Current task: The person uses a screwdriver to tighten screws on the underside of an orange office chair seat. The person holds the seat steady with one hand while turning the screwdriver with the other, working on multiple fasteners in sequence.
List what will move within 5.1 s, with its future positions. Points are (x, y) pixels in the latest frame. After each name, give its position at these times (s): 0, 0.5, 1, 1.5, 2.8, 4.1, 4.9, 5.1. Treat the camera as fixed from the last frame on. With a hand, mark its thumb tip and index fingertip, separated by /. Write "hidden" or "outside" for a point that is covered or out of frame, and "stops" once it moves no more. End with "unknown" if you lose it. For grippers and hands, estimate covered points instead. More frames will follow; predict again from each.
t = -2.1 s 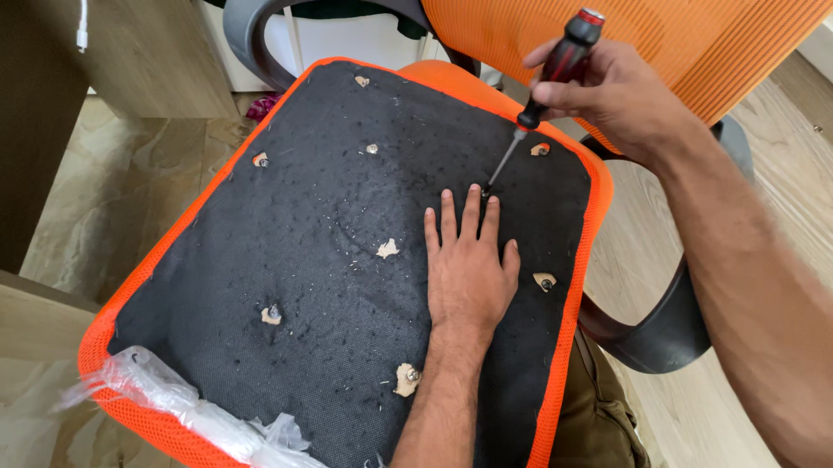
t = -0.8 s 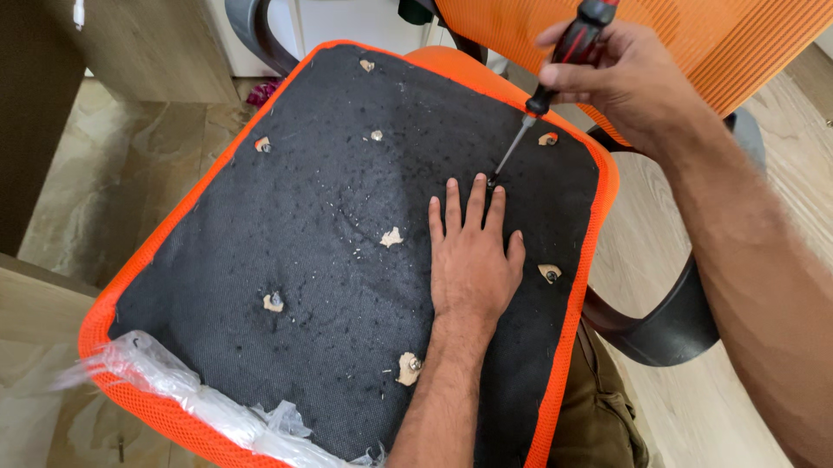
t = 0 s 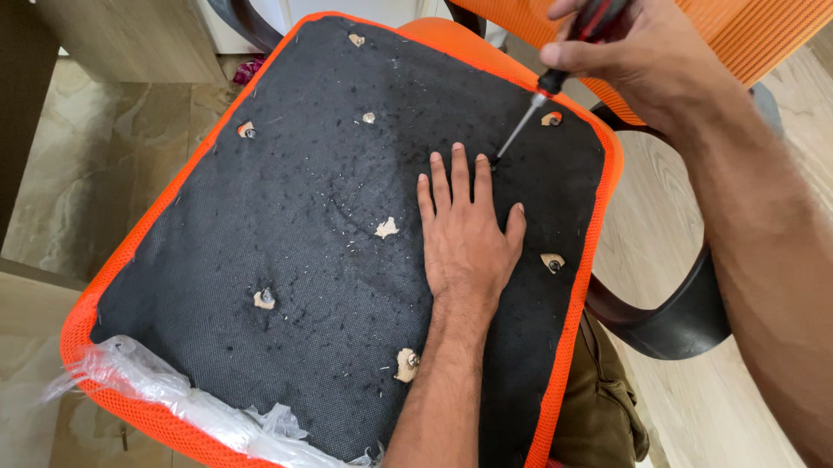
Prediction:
red and black screwdriver: (558, 70) (547, 66) (557, 64) (556, 65) (561, 70) (553, 70) (565, 85) (576, 84)
right hand: (557, 54)/(558, 15) (560, 61)/(554, 26) (546, 64)/(550, 29) (569, 65)/(556, 11) (555, 70)/(556, 23) (560, 60)/(556, 25) (582, 9)/(590, 61) outside/(598, 48)

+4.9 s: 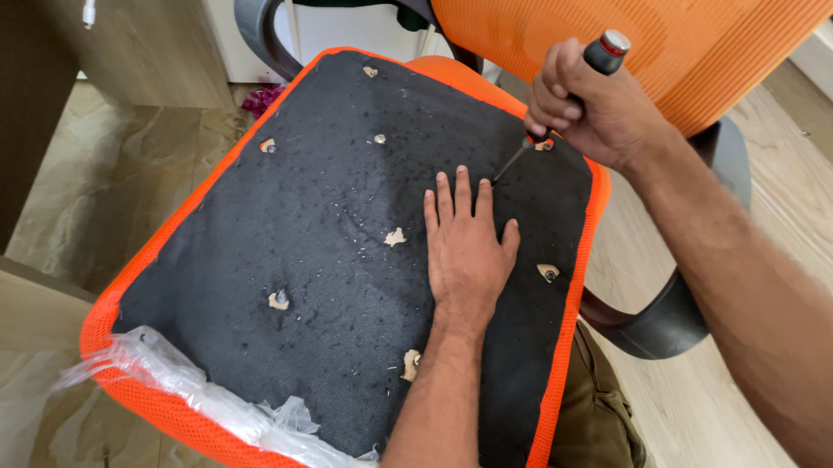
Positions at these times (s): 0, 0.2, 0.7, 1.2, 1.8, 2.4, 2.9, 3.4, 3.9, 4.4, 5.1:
red and black screwdriver: (551, 114) (561, 113) (563, 116) (553, 108) (527, 100) (527, 88) (546, 105) (539, 100) stops
right hand: (562, 50)/(572, 93) (582, 30)/(578, 82) (576, 28)/(581, 83) (553, 30)/(570, 70) (517, 28)/(547, 75) (528, 23)/(534, 48) (555, 29)/(562, 69) (531, 68)/(553, 80) (541, 83)/(546, 63) (542, 79)/(543, 61) (545, 93)/(545, 55)

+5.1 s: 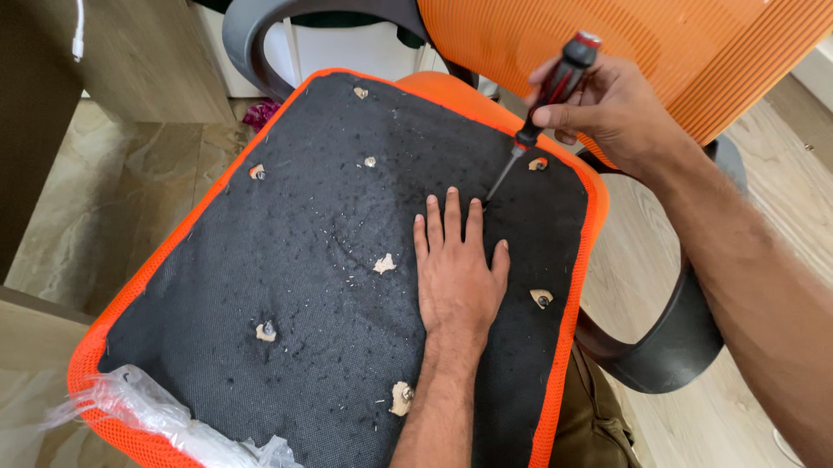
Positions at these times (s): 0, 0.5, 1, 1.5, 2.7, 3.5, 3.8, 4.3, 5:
right hand: (541, 117)/(541, 80) (539, 111)/(538, 75) (544, 112)/(542, 74) (548, 111)/(547, 76) (551, 112)/(546, 70) (554, 106)/(556, 80) (552, 104)/(552, 82) (560, 115)/(554, 67) (559, 102)/(562, 77)

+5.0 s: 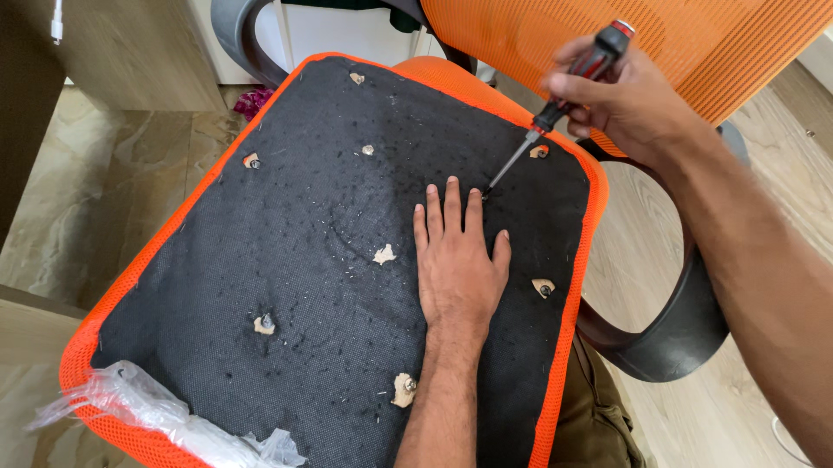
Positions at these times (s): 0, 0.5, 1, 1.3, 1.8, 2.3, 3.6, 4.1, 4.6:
red and black screwdriver: (556, 108) (530, 122) (548, 89) (545, 89) (555, 88) (536, 95) (538, 103) stops
left hand: (502, 234)/(471, 192) (502, 234)/(472, 192) (503, 235)/(472, 192) (501, 234)/(472, 192) (510, 206)/(480, 190) (495, 196)/(480, 184) stops
right hand: (562, 89)/(565, 63) (554, 101)/(547, 68) (573, 64)/(564, 40) (567, 62)/(557, 36) (575, 54)/(569, 35) (562, 65)/(552, 40) (567, 67)/(551, 47) (561, 76)/(548, 50) (538, 93)/(543, 62)

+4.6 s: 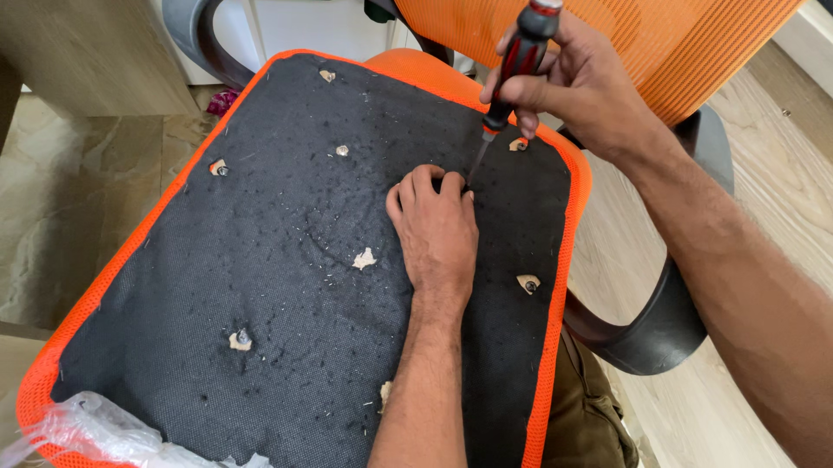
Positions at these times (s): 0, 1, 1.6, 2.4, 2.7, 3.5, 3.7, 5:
red and black screwdriver: (504, 101) (510, 92) (521, 97) (525, 103) (522, 100) (515, 103) stops
right hand: (507, 88)/(510, 55) (523, 90)/(515, 43) (516, 95)/(520, 55) (530, 96)/(529, 48) (519, 91)/(524, 70) (528, 97)/(511, 75) (519, 93)/(522, 80) (541, 26)/(553, 74)

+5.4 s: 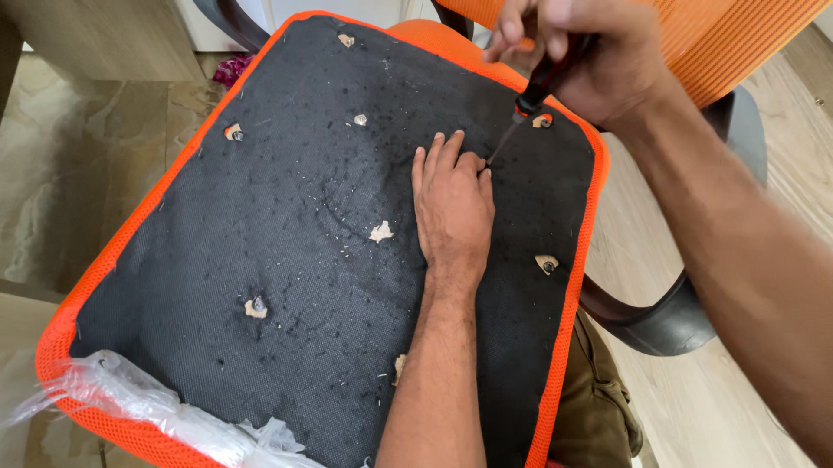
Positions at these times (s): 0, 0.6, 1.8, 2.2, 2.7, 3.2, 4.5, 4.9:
red and black screwdriver: (543, 85) (520, 69) (519, 79) (522, 79) (546, 79) (539, 77) (552, 76) (558, 77)
right hand: (566, 5)/(568, 42) outside/(527, 11) outside/(524, 44) outside/(528, 48) outside/(561, 26) outside/(552, 31) (564, 6)/(575, 30) (571, 21)/(581, 41)

